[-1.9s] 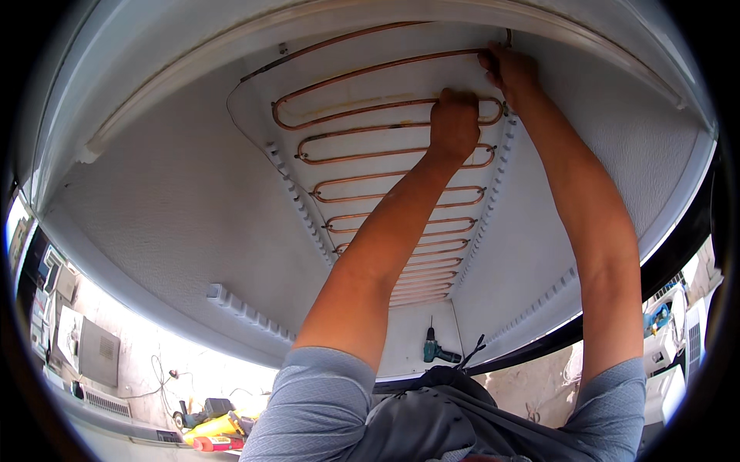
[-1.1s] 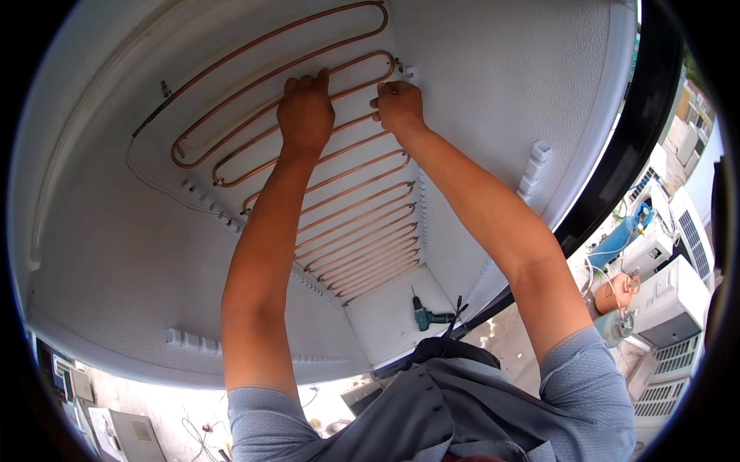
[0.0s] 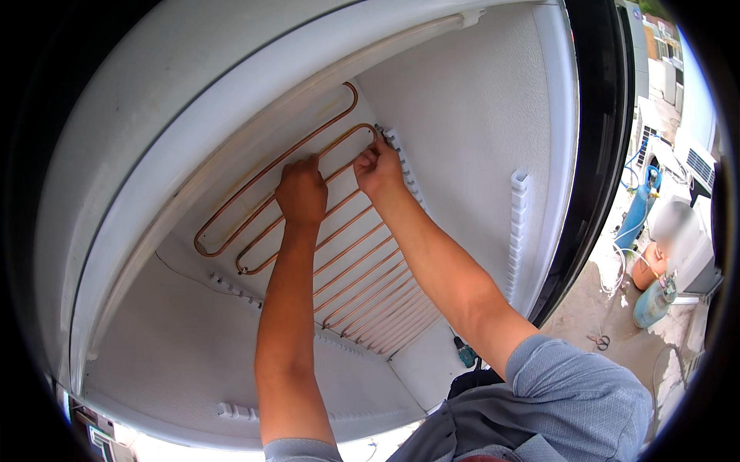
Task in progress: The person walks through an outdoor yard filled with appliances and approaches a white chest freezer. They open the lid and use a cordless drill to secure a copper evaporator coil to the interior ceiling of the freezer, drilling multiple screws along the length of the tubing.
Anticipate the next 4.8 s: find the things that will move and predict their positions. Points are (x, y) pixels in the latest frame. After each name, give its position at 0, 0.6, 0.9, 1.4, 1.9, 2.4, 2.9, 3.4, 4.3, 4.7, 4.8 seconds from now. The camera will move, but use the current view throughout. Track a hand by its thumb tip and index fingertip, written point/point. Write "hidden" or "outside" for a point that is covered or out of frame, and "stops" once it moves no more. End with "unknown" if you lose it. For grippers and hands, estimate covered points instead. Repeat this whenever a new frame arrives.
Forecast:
left hand: (313, 168)/(313, 157) (312, 169)/(313, 156) (306, 170)/(307, 157) (298, 154)/(297, 143) (392, 281)/(399, 275) (430, 407)/(434, 401) (439, 400)/(443, 399) (445, 415)/(448, 413) (312, 143)/(303, 128) (293, 135)/(291, 101) (289, 134)/(288, 100)
right hand: (379, 135)/(378, 140) (382, 140)/(380, 147) (374, 194)/(371, 196) (470, 313)/(468, 316) (515, 358)/(514, 361) (508, 370)/(511, 373) (494, 352)/(497, 353) (489, 353)/(493, 356) (356, 105)/(361, 96) (343, 91)/(350, 73) (343, 88)/(351, 70)

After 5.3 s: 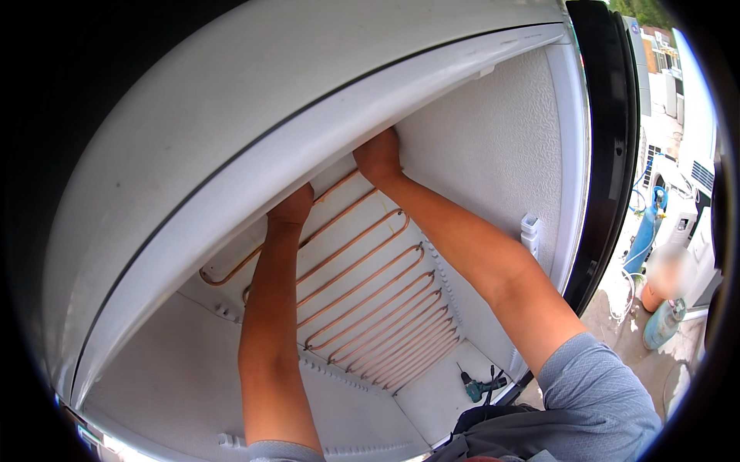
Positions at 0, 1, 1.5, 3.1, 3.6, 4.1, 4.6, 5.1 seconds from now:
teal cordless drill: (475, 388) (475, 388) (475, 388) (475, 388) (478, 392) (450, 374) (457, 273) (437, 158)
right hand: (353, 131)/(356, 117) (358, 122)/(358, 119) (356, 121)/(355, 122) (493, 396)/(492, 388) (493, 392)/(491, 384) (462, 391)/(468, 382) (440, 299)/(441, 289) (414, 185)/(416, 180)

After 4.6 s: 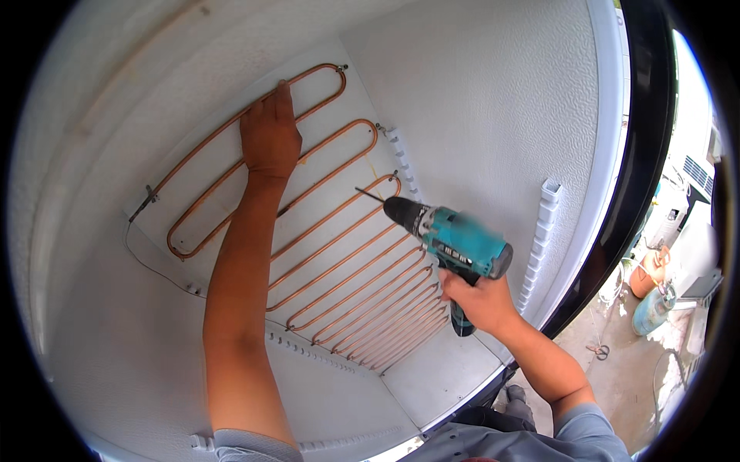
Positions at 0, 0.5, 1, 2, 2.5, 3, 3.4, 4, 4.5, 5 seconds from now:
teal cordless drill: (458, 245) (439, 112) (436, 116) (433, 115) (430, 115) (422, 108) (413, 97) (400, 90) (397, 90) (396, 84)
left hand: (280, 112)/(281, 83) (283, 113)/(284, 81) (282, 110)/(285, 77) (282, 114)/(284, 82) (280, 113)/(284, 83) (280, 113)/(284, 82) (283, 113)/(286, 80) (287, 111)/(291, 82) (294, 106)/(296, 75) (307, 113)/(312, 96)
right hand: (440, 274)/(441, 262) (415, 138)/(417, 133) (411, 139)/(413, 133) (408, 139)/(410, 136) (404, 137)/(407, 136) (398, 136)/(405, 140) (396, 130)/(410, 144) (387, 123)/(408, 136) (386, 126)/(407, 125) (384, 121)/(406, 115)

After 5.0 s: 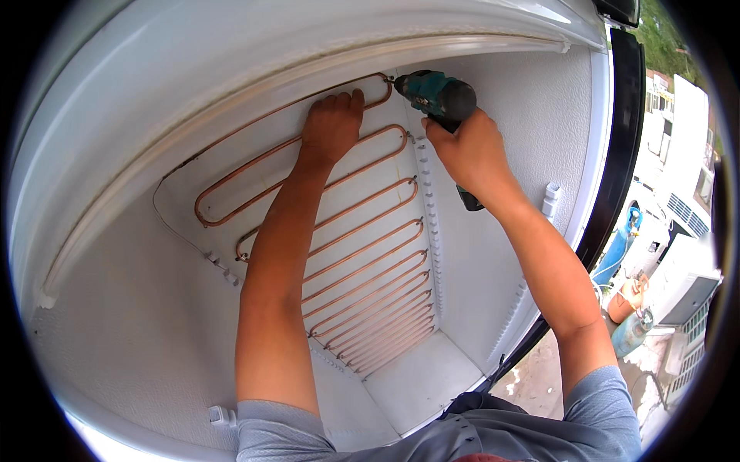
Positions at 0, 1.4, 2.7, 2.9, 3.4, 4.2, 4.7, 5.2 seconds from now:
teal cordless drill: (438, 99) (445, 107) (457, 107) (458, 108) (452, 107) (434, 109) (457, 119) (453, 117)
left hand: (347, 111)/(354, 98) (353, 120)/(354, 120) stops
right hand: (430, 125)/(444, 124) (434, 129)/(446, 134) (442, 125)/(446, 130) (442, 125)/(445, 131) (436, 126)/(440, 134) (422, 131)/(436, 125) (443, 144)/(445, 135) (440, 137)/(444, 139)

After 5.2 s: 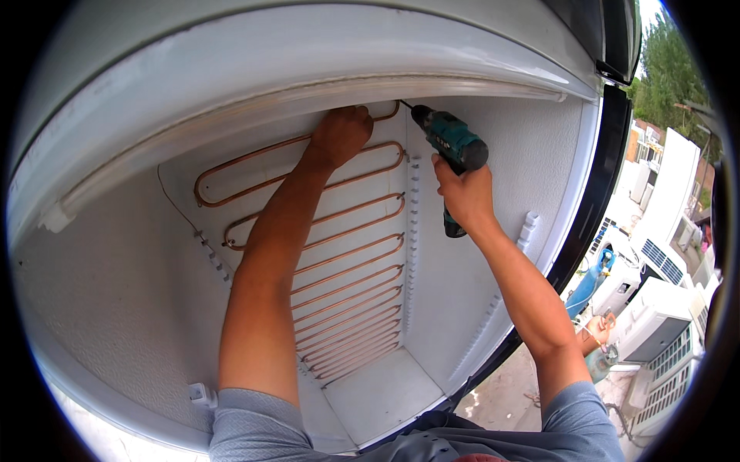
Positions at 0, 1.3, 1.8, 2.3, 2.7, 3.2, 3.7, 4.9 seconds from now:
teal cordless drill: (452, 142) (451, 142) (450, 142) (438, 144) (428, 139) (428, 142) (415, 144) (415, 149)
right hand: (438, 158)/(441, 161) (437, 159)/(439, 159) (436, 160)/(438, 155) (426, 165)/(431, 165) (418, 159)/(434, 153) (423, 167)/(434, 161) (416, 169)/(431, 156) (418, 173)/(426, 164)

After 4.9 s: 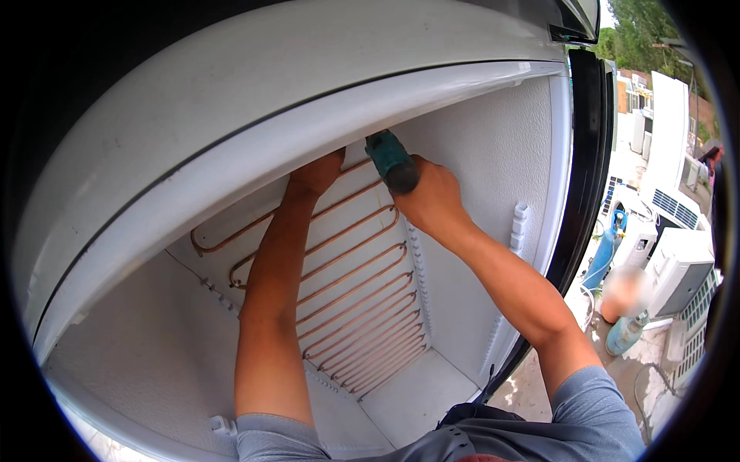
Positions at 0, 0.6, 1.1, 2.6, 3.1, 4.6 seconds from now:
teal cordless drill: (392, 162) (439, 234) (455, 288) (447, 339) (485, 332) (519, 321)
left hand: (334, 146)/(336, 144) (336, 146)/(338, 140) (355, 284)/(359, 276) (365, 347)/(366, 346) (369, 244)/(376, 240) (374, 169)/(375, 176)
right hand: (400, 185)/(407, 174) (436, 261)/(441, 244) (448, 313)/(450, 308) (446, 362)/(450, 356) (477, 356)/(476, 346) (505, 346)/(506, 342)

